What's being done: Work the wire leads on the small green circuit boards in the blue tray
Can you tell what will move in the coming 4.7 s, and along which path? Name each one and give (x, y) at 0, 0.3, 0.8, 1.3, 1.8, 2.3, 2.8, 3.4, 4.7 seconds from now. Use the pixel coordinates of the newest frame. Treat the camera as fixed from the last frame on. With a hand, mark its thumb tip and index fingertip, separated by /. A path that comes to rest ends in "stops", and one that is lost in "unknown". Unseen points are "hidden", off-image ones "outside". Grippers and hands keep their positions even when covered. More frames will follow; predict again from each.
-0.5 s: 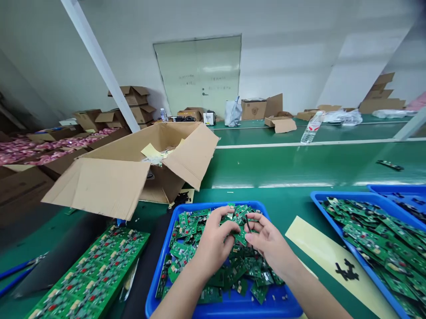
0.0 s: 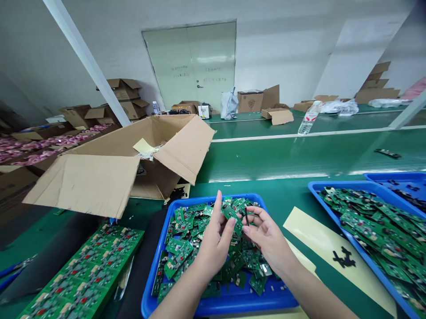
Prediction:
small green circuit board: (231, 219) (231, 223) (235, 230) (236, 234) (237, 235) (240, 230) (242, 230) (240, 223) (218, 216)
thin black foam tape strip: (246, 217) (250, 218) (245, 224) (240, 224) (240, 224) (244, 222) (244, 221) (245, 219) (220, 214)
right hand: (245, 224)/(246, 212) (253, 221)/(244, 214) (252, 231)/(246, 209) (249, 234)/(239, 216) (249, 234)/(239, 218) (252, 228)/(243, 212) (250, 229)/(237, 219) (250, 225)/(245, 225) (281, 240)/(274, 226)

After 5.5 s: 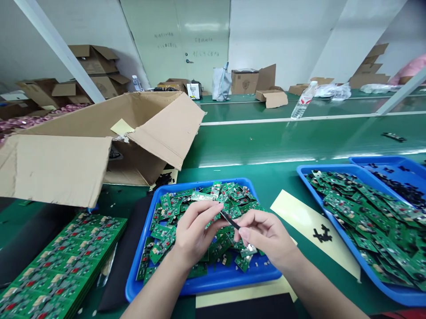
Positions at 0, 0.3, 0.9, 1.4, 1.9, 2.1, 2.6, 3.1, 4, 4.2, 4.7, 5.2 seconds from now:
small green circuit board: (220, 215) (229, 222) (236, 223) (230, 218) (230, 219) (230, 226) (232, 218) (234, 218) (235, 219) (235, 217) (230, 219) (232, 220)
thin black foam tape strip: (230, 221) (235, 224) (240, 219) (233, 212) (234, 214) (233, 218) (247, 212) (238, 217) hidden hidden (230, 215) (232, 214)
left hand: (224, 217)/(225, 209) (230, 226)/(232, 212) (237, 233)/(244, 212) (226, 217)/(242, 205) (230, 215)/(234, 235) (231, 220)/(236, 241) (233, 224)/(244, 208) (224, 219)/(236, 212) (235, 227)/(238, 210) (234, 227)/(238, 206) (229, 221)/(237, 211) (229, 221)/(237, 211)
right hand: (237, 231)/(240, 235) (236, 228)/(240, 234) (243, 219)/(237, 224) (244, 216)/(234, 215) (249, 212)/(237, 213) (246, 214)/(234, 218) (265, 212)/(263, 194) (242, 219)/(234, 215) (237, 225)/(233, 215) (238, 221)/(237, 220) (237, 221)/(233, 223) (238, 220)/(236, 207)

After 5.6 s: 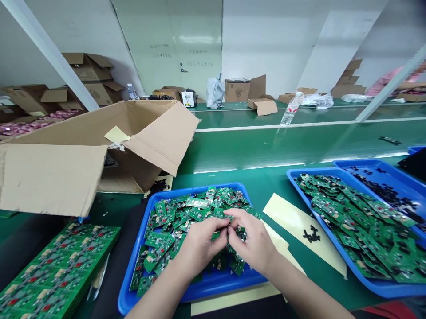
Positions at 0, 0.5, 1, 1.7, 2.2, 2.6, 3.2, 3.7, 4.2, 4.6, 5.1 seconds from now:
small green circuit board: (227, 227) (218, 216) (221, 220) (221, 207) (343, 185) hidden hidden hidden hidden hidden hidden
thin black foam tape strip: (219, 215) (210, 211) (214, 211) (214, 203) hidden hidden hidden (217, 216) (222, 236) (221, 231) (219, 232)
left hand: (226, 230)/(233, 226) (213, 215)/(213, 206) (213, 212)/(216, 212) (214, 211)/(213, 205) (223, 222)/(225, 213) (226, 224)/(229, 219) (222, 222)/(227, 220) (221, 221)/(214, 223) (225, 242)/(218, 241) (226, 239)/(218, 240) (220, 232)/(217, 237)
right hand: (232, 229)/(222, 217) (226, 226)/(224, 227) (227, 228)/(228, 232) (227, 217)/(226, 220) (336, 178)/(336, 178) unknown

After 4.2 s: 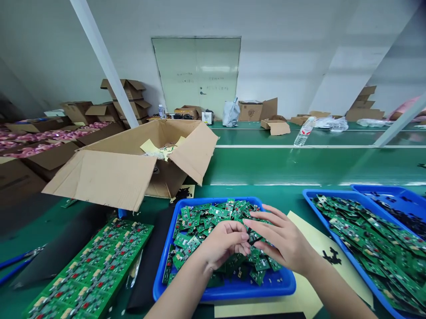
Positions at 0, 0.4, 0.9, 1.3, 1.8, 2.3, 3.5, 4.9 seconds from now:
small green circuit board: hidden hidden hidden hidden hidden hidden (240, 224) (251, 238)
thin black foam tape strip: (250, 236) (250, 231) (248, 232) (241, 228) (271, 241) (258, 236) (258, 221) (256, 225)
left hand: (254, 239)/(246, 241) (255, 237)/(247, 239) (248, 232)/(246, 236) (232, 215)/(226, 222) (251, 236)/(247, 241) (228, 222)/(229, 220) (244, 205)/(249, 211) (258, 226)/(269, 231)
right hand: (255, 244)/(242, 225) (293, 220)/(273, 205) (259, 231)/(251, 226) (293, 243)/(284, 246) (252, 238)/(247, 240) (257, 241)/(263, 249) (257, 220)/(258, 230) (261, 230)/(268, 239)

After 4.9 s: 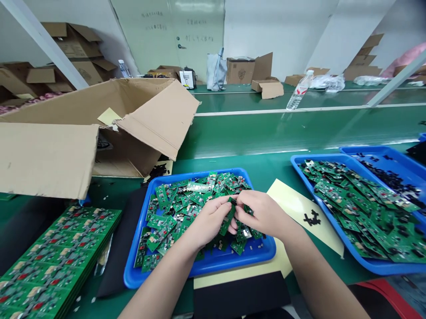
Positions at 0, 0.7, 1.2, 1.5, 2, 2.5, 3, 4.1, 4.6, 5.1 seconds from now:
small green circuit board: (228, 217) (227, 212) (231, 210) (232, 209) (233, 200) (230, 199) (225, 201) (231, 204) (237, 210) (233, 204)
thin black foam tape strip: (234, 202) (232, 199) (236, 202) (234, 201) (241, 192) (238, 203) (229, 204) (240, 215) (238, 202) (235, 197)
left hand: (235, 204)/(248, 207) (234, 199)/(243, 206) (235, 203)/(233, 224) (234, 204)/(231, 226) (232, 202)/(240, 198) (233, 207)/(233, 191) (231, 207)/(228, 188) (238, 214)/(233, 193) (247, 230)/(242, 199) (240, 215)/(243, 193)
right hand: (239, 207)/(246, 216) (239, 206)/(243, 212) (243, 199)/(245, 206) (239, 199)/(235, 200) (242, 194)/(237, 192) (244, 207)/(239, 211) (240, 214)/(232, 219) (240, 210)/(242, 218) (240, 207)/(243, 213) (240, 200)/(236, 199)

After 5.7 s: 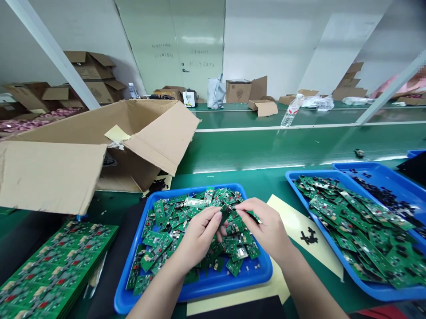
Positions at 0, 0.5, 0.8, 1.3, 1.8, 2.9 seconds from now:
small green circuit board: (223, 218) (226, 227) (225, 224) (223, 211) (231, 220) (227, 218)
left hand: (224, 214)/(227, 231) (230, 222)/(231, 241) (226, 219)/(228, 237) (221, 216)/(229, 204) (222, 222)/(231, 212) (225, 224)/(230, 209)
right hand: (241, 211)/(235, 213) (238, 214)/(230, 221) (236, 218)/(224, 217) (250, 218)/(235, 198) (244, 209)/(233, 207) (231, 222)/(231, 224)

